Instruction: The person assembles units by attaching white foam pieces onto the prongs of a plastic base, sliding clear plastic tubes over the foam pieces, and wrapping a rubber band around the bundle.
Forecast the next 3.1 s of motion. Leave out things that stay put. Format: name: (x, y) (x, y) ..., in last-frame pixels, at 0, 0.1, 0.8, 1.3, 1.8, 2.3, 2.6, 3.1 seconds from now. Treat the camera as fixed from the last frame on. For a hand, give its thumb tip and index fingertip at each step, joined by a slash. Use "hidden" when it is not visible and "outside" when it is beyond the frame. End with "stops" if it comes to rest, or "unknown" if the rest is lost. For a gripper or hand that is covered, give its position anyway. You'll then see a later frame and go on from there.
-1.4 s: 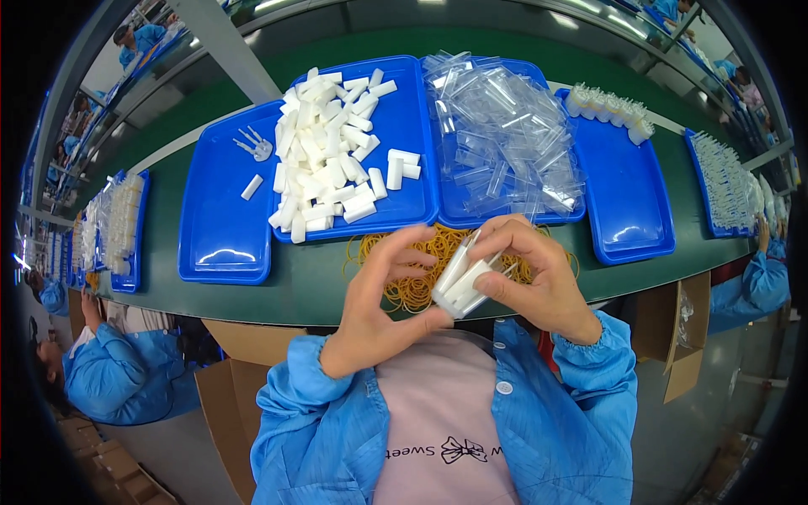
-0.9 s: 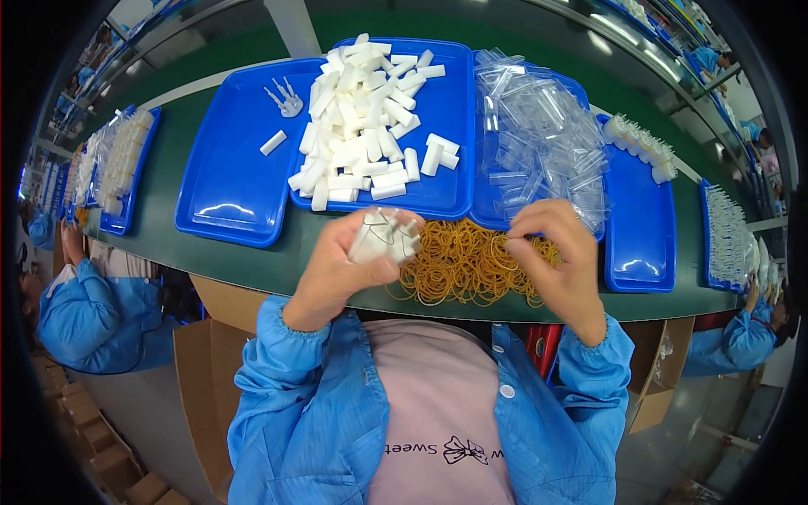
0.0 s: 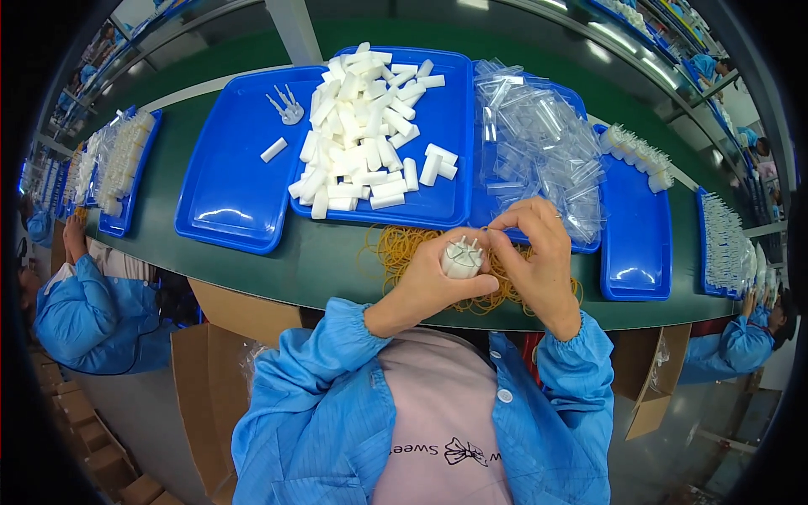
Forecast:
bundle of white foam pieces in clear tubes on a pronged base: (462, 259) (464, 261) (444, 273) (459, 286) (447, 267) (448, 268) (444, 270) (465, 276)
yellow rubber band: (486, 235) (491, 236) (499, 259) (514, 238) (530, 218) (527, 241) (517, 254) hidden
left hand: (495, 285)/(489, 236) (498, 288)/(484, 267) (479, 308)/(470, 287) (483, 326)/(492, 275) (478, 302)/(479, 238) (477, 299)/(477, 248) (475, 303)/(475, 246) (451, 280)/(465, 214)
right hand: (498, 234)/(503, 229) (500, 236)/(508, 231) (515, 252)/(513, 247) (481, 233)/(484, 228) (530, 236)/(509, 213) (495, 282)/(509, 191) (488, 297)/(492, 205) (443, 307)/(442, 227)

